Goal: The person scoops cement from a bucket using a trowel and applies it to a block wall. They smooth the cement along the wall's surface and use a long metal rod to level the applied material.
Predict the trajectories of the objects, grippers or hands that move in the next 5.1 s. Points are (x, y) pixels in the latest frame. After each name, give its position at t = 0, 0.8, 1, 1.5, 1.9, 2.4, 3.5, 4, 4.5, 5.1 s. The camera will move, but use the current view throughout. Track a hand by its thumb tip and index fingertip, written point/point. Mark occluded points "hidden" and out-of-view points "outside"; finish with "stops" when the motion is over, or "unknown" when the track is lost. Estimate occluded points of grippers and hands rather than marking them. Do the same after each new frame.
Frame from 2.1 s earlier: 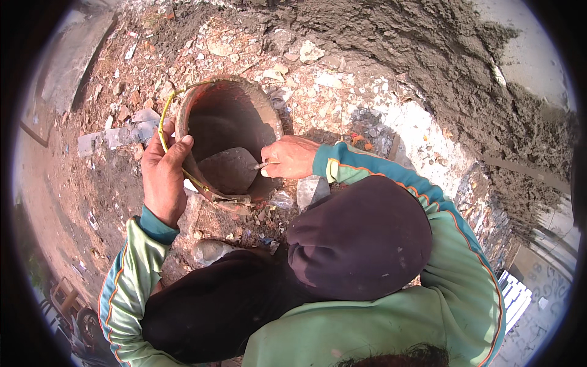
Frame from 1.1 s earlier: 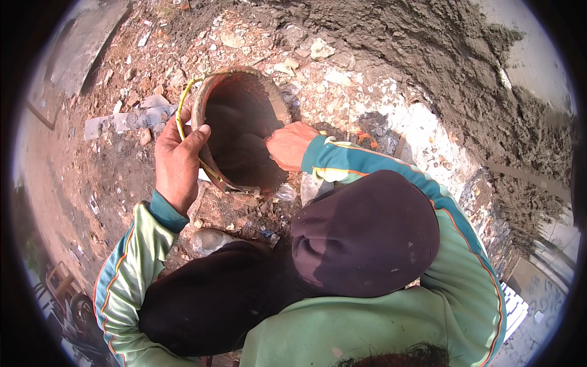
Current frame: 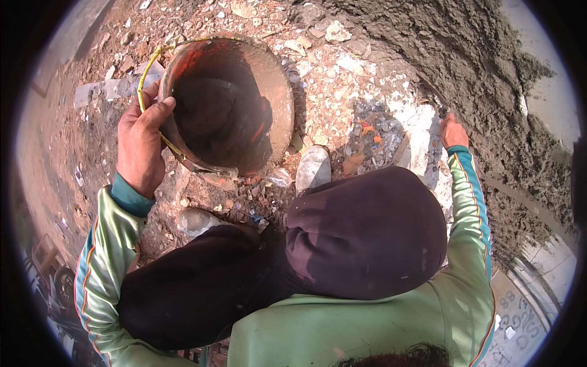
cement-stained bucket with yellow handle: (226, 107) (237, 102) (226, 106) (246, 100) (250, 107) (230, 106) (233, 110) (216, 114) (237, 116) (204, 111)
metal trowel with yellow handle: (434, 99) (445, 100) (439, 109) (296, 100) (236, 139) (344, 114) (237, 143) (373, 89) (261, 90) (276, 116)
left hand: (167, 100)/(170, 82) (168, 102)/(170, 84) (159, 110)/(162, 89) (186, 97)/(187, 81) (196, 116)/(193, 89) (164, 117)/(164, 91) (196, 111)/(189, 83) (187, 107)/(185, 91) (231, 120)/(227, 88) (158, 115)/(160, 86)
right hand: (442, 120)/(450, 120) (444, 115)/(452, 117) (441, 131)/(451, 128) (326, 131)/(330, 120) (258, 147)/(264, 147) (389, 150)/(384, 152) (268, 148)/(276, 143) (402, 102)/(405, 113) (296, 111)/(300, 100) (322, 125)/(324, 129)

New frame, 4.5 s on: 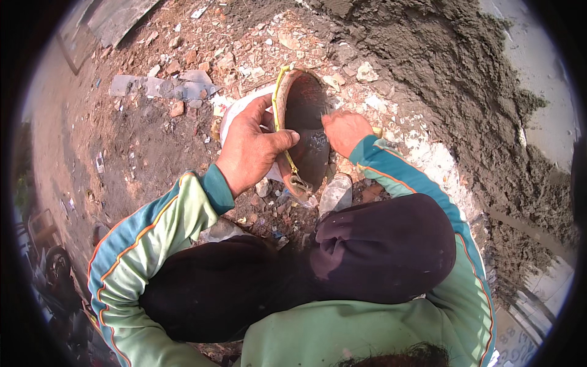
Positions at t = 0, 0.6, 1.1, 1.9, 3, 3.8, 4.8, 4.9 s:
cement-stained bucket with yellow handle: (295, 133) (264, 124) (280, 126) (262, 126) (277, 138) (226, 133) (218, 133) (215, 133)
metal trowel with yellow handle: (303, 117) (315, 141) (318, 90) (289, 152) (277, 98) (270, 132) (224, 160) (225, 156)
left hand: (292, 135)/(288, 109) (222, 117)/(223, 93) (258, 118)/(259, 93) (213, 119)/(218, 97) (237, 136)/(237, 107) (157, 118)/(160, 102) (195, 122)/(187, 102) (189, 122)/(179, 104)
right hand: (331, 140)/(335, 131) (354, 154)/(354, 159) (364, 112)/(363, 102) (340, 165)/(343, 154) (308, 127)/(309, 120) (317, 156)/(323, 147) (243, 166)/(249, 160) (248, 157)/(255, 152)

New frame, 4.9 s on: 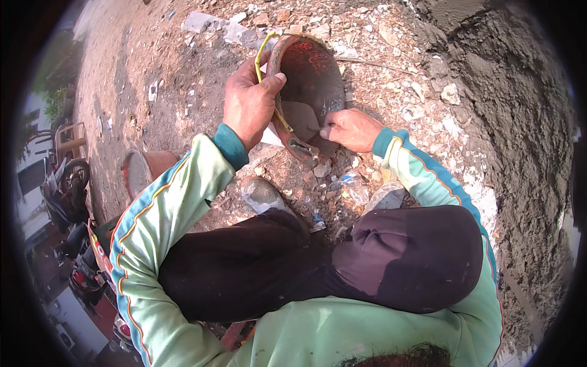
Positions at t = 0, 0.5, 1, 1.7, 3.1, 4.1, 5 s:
cement-stained bucket with yellow handle: (305, 96) (312, 99) (267, 89) (281, 81) (281, 82) (283, 81) (287, 79)
metal trowel with yellow handle: (301, 122) (305, 124) (385, 77) (453, 74) (463, 51) (455, 74) (449, 84)
left hand: (282, 76)/(274, 54) (281, 67)/(277, 53) (201, 60)/(209, 50) (227, 40)/(233, 32) (225, 37)/(232, 29) (228, 38)/(234, 30) (237, 34)/(242, 27)
right hand: (326, 133)/(332, 130) (334, 135)/(342, 132) (412, 99)/(415, 107) (455, 101)/(457, 104) (462, 77)/(466, 78) (465, 92)/(462, 98) (459, 114)/(466, 110)

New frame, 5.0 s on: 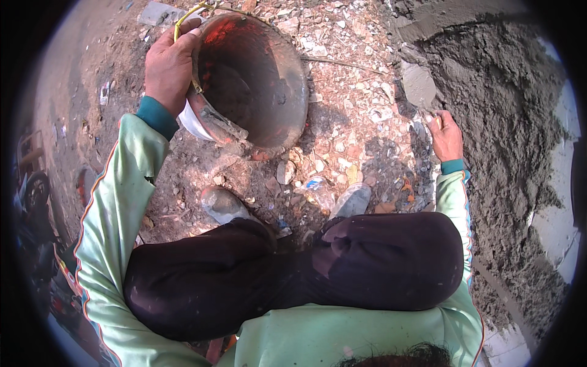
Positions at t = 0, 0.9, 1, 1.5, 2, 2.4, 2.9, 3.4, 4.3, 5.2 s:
cement-stained bucket with yellow handle: (248, 84) (244, 86) (245, 84) (243, 87) (252, 96) (236, 87) (234, 83) (242, 80) (240, 86) (256, 88)
metal trowel with yellow handle: (419, 87) (406, 43) (411, 40) (399, 44) (253, 123) (286, 101) (455, 33) (401, 50) (463, 43) (266, 109)
left hand: (194, 32)/(200, 23) (196, 33)/(202, 25) (194, 33)/(200, 24) (208, 26)/(215, 20) (215, 45)/(220, 34) (181, 45)/(191, 33) (183, 34)/(192, 27) (189, 29)/(197, 22) (189, 31)/(198, 23) (213, 37)/(219, 29)
right hand: (429, 118)/(435, 114) (418, 65)/(418, 68) (421, 63)/(420, 67) (421, 84)/(428, 73) (304, 124)/(309, 115) (335, 122)/(338, 111) (455, 61)/(451, 67) (414, 70)/(414, 75) (469, 81)/(474, 81) (313, 120)/(318, 113)

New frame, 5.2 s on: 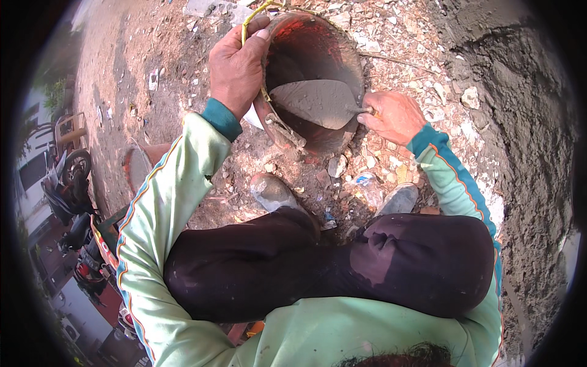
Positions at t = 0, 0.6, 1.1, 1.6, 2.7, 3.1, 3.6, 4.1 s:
metal trowel with yellow handle: (319, 103) (439, 56) (443, 46) (443, 47) (307, 118) (352, 88) (506, 26) (466, 46)
right hand: (365, 117)/(370, 110) (456, 86)/(461, 90) (449, 59)/(449, 67) (453, 71)/(456, 74) (343, 119)/(349, 118) (390, 113)/(397, 108) (502, 51)/(496, 55) (463, 77)/(469, 75)

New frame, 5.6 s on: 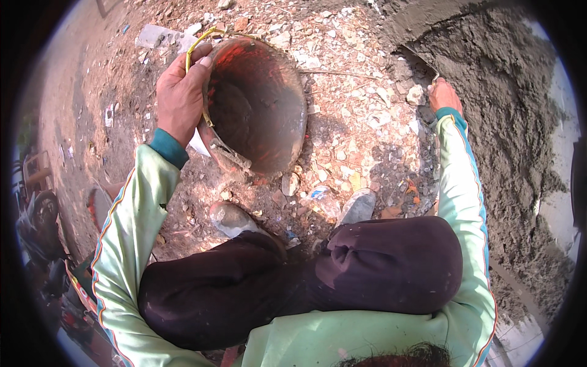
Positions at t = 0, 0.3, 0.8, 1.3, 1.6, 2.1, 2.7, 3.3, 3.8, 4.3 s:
cement-stained bucket with yellow handle: (251, 106) (247, 110) (247, 109) (250, 109) (251, 108) (253, 110) (270, 125) (260, 122) (263, 112) (366, 130)
metal trowel with yellow handle: (422, 62) (437, 55) (459, 75) (438, 83) (475, 102) (413, 111) (260, 145) (337, 156) (416, 111) (340, 141)
left hand: (206, 59)/(212, 48) (202, 59)/(208, 50) (199, 59)/(206, 48) (200, 59)/(206, 48) (200, 58)/(208, 48) (201, 59)/(208, 50) (227, 81)/(229, 66) (212, 74)/(217, 60) (207, 53)/(216, 41) (335, 97)/(334, 84)
right hand: (434, 88)/(439, 85) (450, 81)/(456, 80) (460, 111)/(464, 108) (451, 106)/(446, 115) (476, 133)/(475, 136) (432, 128)/(427, 134) (281, 156)/(284, 152) (373, 181)/(377, 173) (435, 153)/(438, 148) (353, 167)/(353, 164)

